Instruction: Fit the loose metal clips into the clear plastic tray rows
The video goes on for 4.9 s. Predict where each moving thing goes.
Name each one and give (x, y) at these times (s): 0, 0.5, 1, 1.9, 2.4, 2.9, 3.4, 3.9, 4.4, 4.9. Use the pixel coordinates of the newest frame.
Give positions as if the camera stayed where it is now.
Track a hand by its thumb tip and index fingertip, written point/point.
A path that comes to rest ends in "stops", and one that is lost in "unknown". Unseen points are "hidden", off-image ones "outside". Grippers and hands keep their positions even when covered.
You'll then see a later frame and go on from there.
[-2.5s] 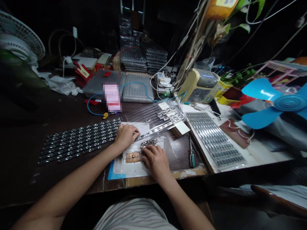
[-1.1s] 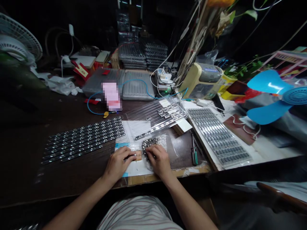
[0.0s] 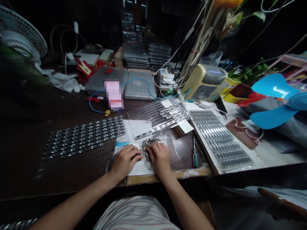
small black and silver metal piece: hidden hidden hidden (120, 142) (103, 144) hidden hidden hidden hidden hidden
small black and silver metal piece: hidden hidden hidden hidden hidden (137, 137) (128, 151) (132, 155) (128, 151) (130, 150)
left hand: (141, 155)/(143, 153) (141, 155)/(142, 154) (141, 155)/(142, 154) (124, 141)/(124, 140) (109, 141)/(109, 140) (141, 136)/(140, 137) (131, 152)/(133, 150) (135, 155)/(136, 154) (131, 150)/(132, 150) (135, 150)/(136, 149)
right hand: (148, 148)/(148, 149) (150, 148)/(147, 147) (148, 149)/(145, 148) (132, 155)/(133, 154) (146, 152)/(145, 147) (152, 151)/(149, 152) (153, 150)/(147, 148) (152, 150)/(148, 148) (134, 154)/(134, 153) (147, 150)/(146, 148)

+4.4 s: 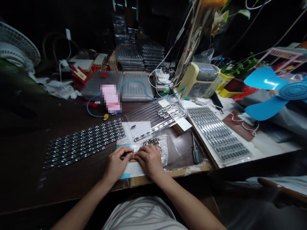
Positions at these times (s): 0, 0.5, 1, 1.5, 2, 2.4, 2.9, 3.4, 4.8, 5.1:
small black and silver metal piece: (129, 153) (131, 152) (132, 152) (134, 153) (136, 154) (102, 149) hidden hidden hidden hidden
small black and silver metal piece: (133, 127) (133, 127) (133, 127) (133, 127) (133, 127) (133, 127) (132, 124) (121, 151) (133, 155) (128, 151)
left hand: (132, 152)/(133, 151) (136, 151)/(137, 150) (142, 155)/(143, 154) (142, 155)/(143, 154) (137, 151)/(139, 151) (107, 146)/(108, 144) (135, 125)/(134, 125) (125, 152)/(126, 149) (134, 154)/(136, 154) (130, 150)/(131, 149)
right hand: (135, 155)/(135, 154) (148, 150)/(147, 148) (152, 148)/(151, 149) (151, 148)/(150, 150) (153, 149)/(150, 149) (153, 149)/(148, 148) (137, 155)/(138, 155) (141, 153)/(139, 147) (150, 149)/(147, 148) (139, 154)/(138, 152)

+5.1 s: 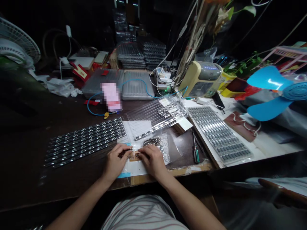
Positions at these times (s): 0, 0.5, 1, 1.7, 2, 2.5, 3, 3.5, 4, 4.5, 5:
small black and silver metal piece: (129, 150) (129, 150) (122, 148) (113, 146) (108, 145) hidden hidden hidden hidden hidden hidden
small black and silver metal piece: hidden hidden hidden hidden hidden (133, 137) (127, 148) (133, 155) (133, 155) (129, 151) hidden
left hand: (130, 150)/(132, 148) (131, 150)/(133, 149) (142, 154)/(144, 153) (138, 151)/(140, 149) (115, 141)/(114, 140) (136, 136)/(136, 137) (129, 149)/(133, 147) (136, 155)/(138, 154) (135, 154)/(136, 154) (131, 151)/(132, 150) (142, 155)/(144, 153)
right hand: (140, 153)/(138, 151) (138, 153)/(136, 149) (150, 149)/(149, 147) (152, 148)/(150, 147) (138, 155)/(140, 156) (137, 154)/(136, 151) (150, 150)/(149, 149) (152, 148)/(149, 146) (148, 150)/(147, 150) (141, 152)/(139, 147) (151, 148)/(150, 148)

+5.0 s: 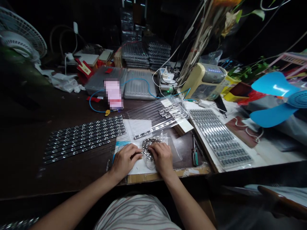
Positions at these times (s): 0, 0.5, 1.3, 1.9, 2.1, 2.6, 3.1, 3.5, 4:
small black and silver metal piece: hidden hidden hidden (128, 140) (126, 147) (132, 153) (132, 153) (129, 149) (128, 150)
left hand: (141, 153)/(143, 152) (141, 154)/(143, 153) (115, 138)/(116, 137) (127, 139)/(131, 137) (129, 148)/(132, 145) (135, 154)/(137, 152) (135, 154)/(136, 153) (131, 149)/(132, 148) (130, 149)/(132, 148)
right hand: (150, 147)/(150, 148) (150, 147)/(149, 148) (132, 153)/(133, 153) (150, 151)/(149, 149) (148, 148)/(147, 146) (151, 147)/(148, 146) (149, 148)/(146, 147) (134, 153)/(134, 152) (134, 153)/(132, 151)

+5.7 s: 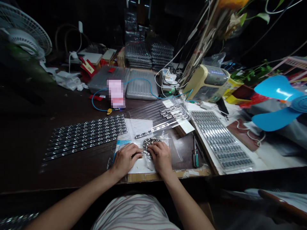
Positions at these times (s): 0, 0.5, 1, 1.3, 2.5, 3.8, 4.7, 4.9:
small black and silver metal piece: hidden hidden hidden (134, 135) (133, 152) (136, 149) (128, 142) (120, 134)
left hand: (142, 153)/(143, 152) (127, 136)/(126, 136) (121, 135)/(123, 134) (138, 135)/(137, 136) (135, 153)/(136, 152) (139, 149)/(140, 148) (134, 141)/(135, 140) (127, 133)/(127, 132)
right hand: (149, 148)/(147, 146) (149, 148)/(146, 147) (134, 153)/(133, 153) (145, 150)/(144, 143) (152, 147)/(149, 146) (149, 147)/(148, 147) (151, 147)/(149, 146) (139, 152)/(140, 153)

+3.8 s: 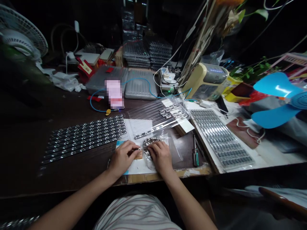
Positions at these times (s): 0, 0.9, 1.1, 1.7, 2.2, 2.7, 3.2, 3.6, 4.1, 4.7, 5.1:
small black and silver metal piece: (136, 150) (127, 142) (120, 135) hidden hidden hidden hidden hidden hidden hidden hidden
small black and silver metal piece: hidden hidden hidden (133, 134) (130, 142) (132, 151) (133, 153) (129, 148) stops
left hand: (139, 150)/(140, 149) (134, 141)/(135, 140) (126, 133)/(126, 133) (135, 135)/(135, 133) (130, 142)/(135, 140) (135, 152)/(136, 150) (135, 154)/(137, 153) (130, 148)/(132, 148) (134, 147)/(136, 146) (141, 154)/(143, 152) (133, 146)/(135, 145)
right hand: (149, 147)/(148, 147) (151, 147)/(148, 147) (139, 153)/(140, 154) (135, 153)/(135, 150) (149, 149)/(149, 149) (154, 146)/(150, 145) (152, 146)/(148, 145) (133, 153)/(135, 153) (148, 148)/(148, 147) (153, 146)/(151, 147) (150, 147)/(148, 147)

